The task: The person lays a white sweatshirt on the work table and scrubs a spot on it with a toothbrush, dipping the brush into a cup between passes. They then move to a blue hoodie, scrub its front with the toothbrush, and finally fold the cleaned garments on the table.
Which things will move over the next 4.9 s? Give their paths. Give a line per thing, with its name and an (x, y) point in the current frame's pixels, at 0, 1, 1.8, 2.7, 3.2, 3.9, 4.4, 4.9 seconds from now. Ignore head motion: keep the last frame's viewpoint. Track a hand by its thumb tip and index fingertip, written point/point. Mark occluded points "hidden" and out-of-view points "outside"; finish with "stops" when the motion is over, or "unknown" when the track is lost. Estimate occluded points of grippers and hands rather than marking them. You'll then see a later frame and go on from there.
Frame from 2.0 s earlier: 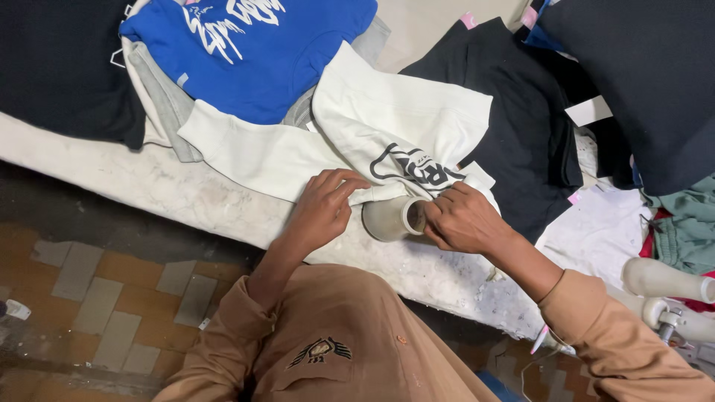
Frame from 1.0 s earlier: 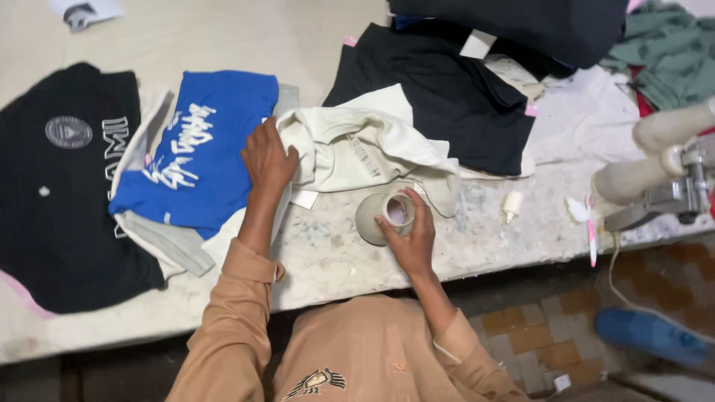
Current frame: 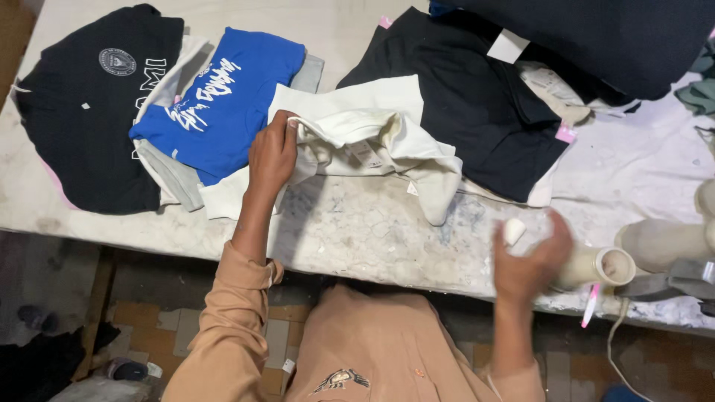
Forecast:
white ORDZ sweatshirt: (357, 143) (388, 151) (387, 194) (371, 194) (374, 195) (389, 194) (383, 194) (390, 193)
left hand: (290, 123)/(294, 123) (250, 43)/outside (306, 273)/(297, 277) (359, 229)/(335, 200) (299, 270)/(263, 265) (254, 263)/(249, 264) (131, 191)/(129, 184) (121, 173)/(116, 162)
right hand: (498, 221)/(555, 207) (506, 20)/(534, 4) (464, 273)/(480, 270) (528, 153)/(515, 157) (570, 121)/(548, 106) (521, 178)/(546, 173) (479, 242)/(490, 237) (453, 276)/(460, 270)

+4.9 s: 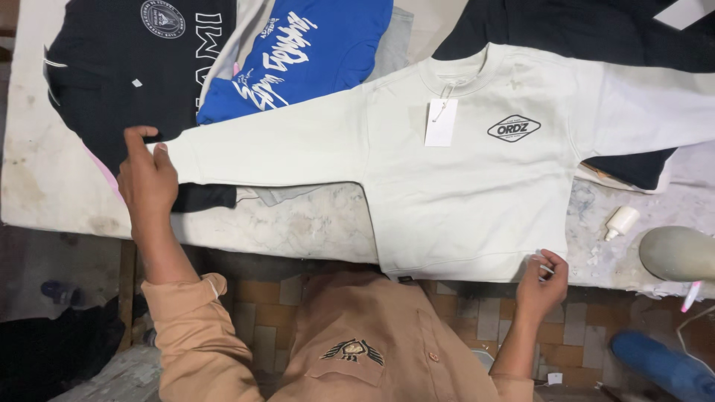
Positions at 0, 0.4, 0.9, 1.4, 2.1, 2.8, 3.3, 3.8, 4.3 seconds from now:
white ORDZ sweatshirt: (469, 168) (471, 167) (443, 166) (426, 173) (427, 178) (460, 190) (489, 209) (496, 210) (496, 207)
small white dropper bottle: hidden hidden hidden hidden hidden outside (414, 157) (416, 150) (411, 145)
left hand: (162, 151)/(153, 137) (372, 132)/(364, 98) (379, 94)/(375, 78) (380, 94)/(362, 83) (391, 122)/(369, 108) (385, 127)/(386, 115) (371, 150)/(391, 127) (380, 153)/(400, 128) (383, 147)/(407, 122)
right hand: (536, 256)/(544, 250) (482, 232)/(498, 220) (523, 247)/(564, 254) (542, 282)/(553, 291) (712, 247)/outside outside (410, 163)/(423, 151) (411, 155)/(421, 144) (407, 148)/(414, 135)

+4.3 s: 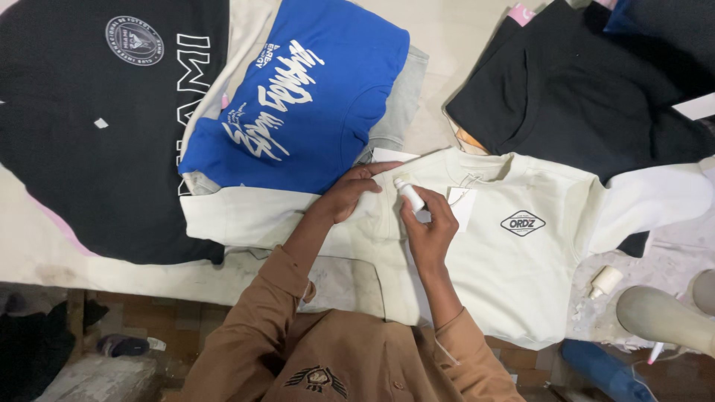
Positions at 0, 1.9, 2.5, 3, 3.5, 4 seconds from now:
pink and white toothbrush: (656, 352) hidden (429, 194) (454, 193) (423, 187) (423, 185)
left hand: (380, 192)/(406, 165) (394, 176)/(396, 149) (377, 183)/(385, 159) (388, 187)/(399, 164) (399, 192)/(401, 171) (399, 189)/(396, 168)
right hand: (406, 199)/(414, 186) (628, 343)/(631, 339) (430, 207)/(424, 202) (451, 207)/(438, 212) (406, 195)/(411, 190) (412, 191)/(410, 194)

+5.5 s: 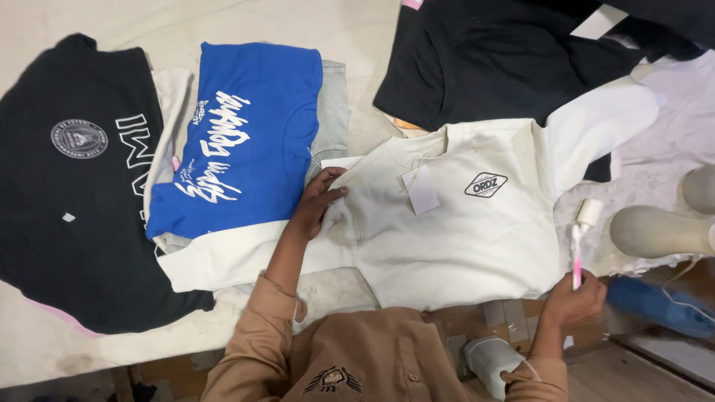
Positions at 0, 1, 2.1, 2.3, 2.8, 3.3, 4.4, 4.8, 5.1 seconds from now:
white ORDZ sweatshirt: (452, 221) (454, 215) (455, 214) (457, 213) (457, 213) (453, 218) (435, 222) (431, 219) (426, 219)
pink and white toothbrush: (577, 262) (364, 203) (373, 183) (370, 184) (371, 192) (388, 171) (371, 154) (367, 166) (367, 158)
left hand: (347, 191)/(346, 174) (339, 176)/(348, 168) (340, 176)/(350, 164) (340, 174)/(350, 162) (341, 175)/(351, 162) (341, 175)/(353, 163) (330, 186)/(340, 168) (326, 187)/(336, 168) (325, 186)/(334, 165)
right hand: (582, 270)/(591, 263) (390, 208)/(384, 191) (379, 205)/(377, 186) (376, 206)/(373, 188) (384, 204)/(379, 186) (403, 181)/(399, 164) (380, 151)/(371, 144) (375, 158)/(367, 153) (376, 159)/(368, 153)

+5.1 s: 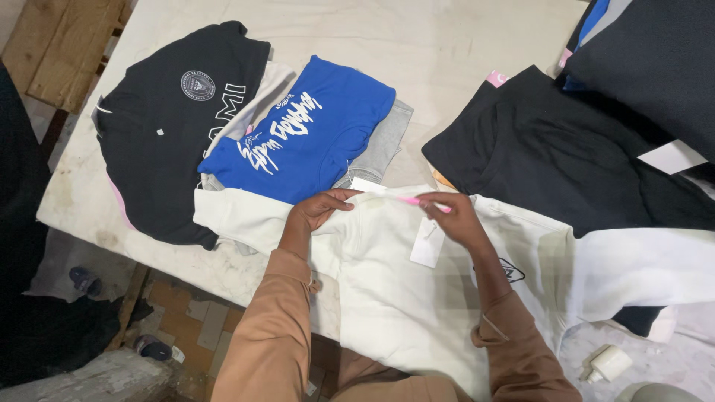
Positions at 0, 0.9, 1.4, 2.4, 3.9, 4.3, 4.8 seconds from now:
white ORDZ sweatshirt: (441, 285) (448, 287) (448, 286) (444, 289) (428, 246) (434, 247) (430, 260)
pink and white toothbrush: (410, 201) (415, 211) (409, 212) (436, 124) stops
left hand: (359, 206)/(378, 194) (359, 208)/(378, 195) (361, 209)/(380, 194) (377, 177)/(367, 188) (254, 288)/(246, 277) (302, 271)/(299, 270) (247, 229)/(268, 223)
right hand: (416, 205)/(413, 197) (423, 207)/(419, 200) (425, 207)/(422, 203) (519, 203)/(528, 185) (516, 383)/(523, 369) (564, 303)/(576, 306) (596, 344)/(572, 302)

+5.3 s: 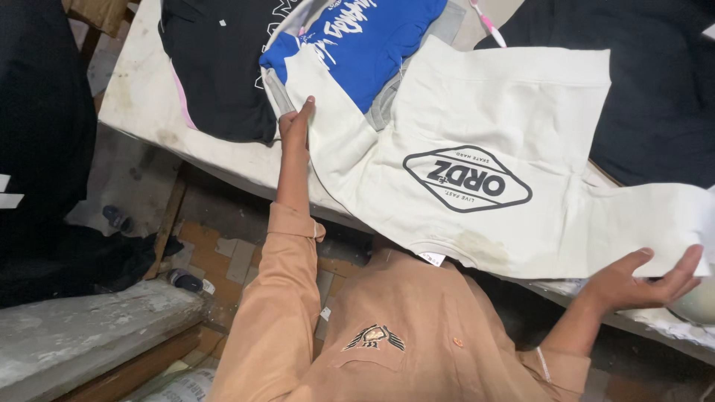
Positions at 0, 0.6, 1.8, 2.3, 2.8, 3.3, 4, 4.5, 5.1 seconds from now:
white ORDZ sweatshirt: (480, 162) (481, 161) (474, 163) (482, 172) (467, 201) (457, 228) (579, 182) (622, 105) (615, 112)
left hand: (309, 82)/(302, 99) (388, 180)/(392, 147) (374, 201)/(370, 200) (451, 59)/(412, 44) (392, 135)/(390, 118) (352, 215)/(352, 210) (469, 85)/(472, 94) (472, 83)/(459, 47) (364, 91)/(364, 88)
right hand: (649, 245)/(703, 240) (654, 267)/outside (547, 256)/(546, 258) (585, 101)/(632, 101) (589, 221)/(600, 206) (548, 281)/(544, 273) outside (634, 117)/(685, 93) (526, 181)/(520, 179)

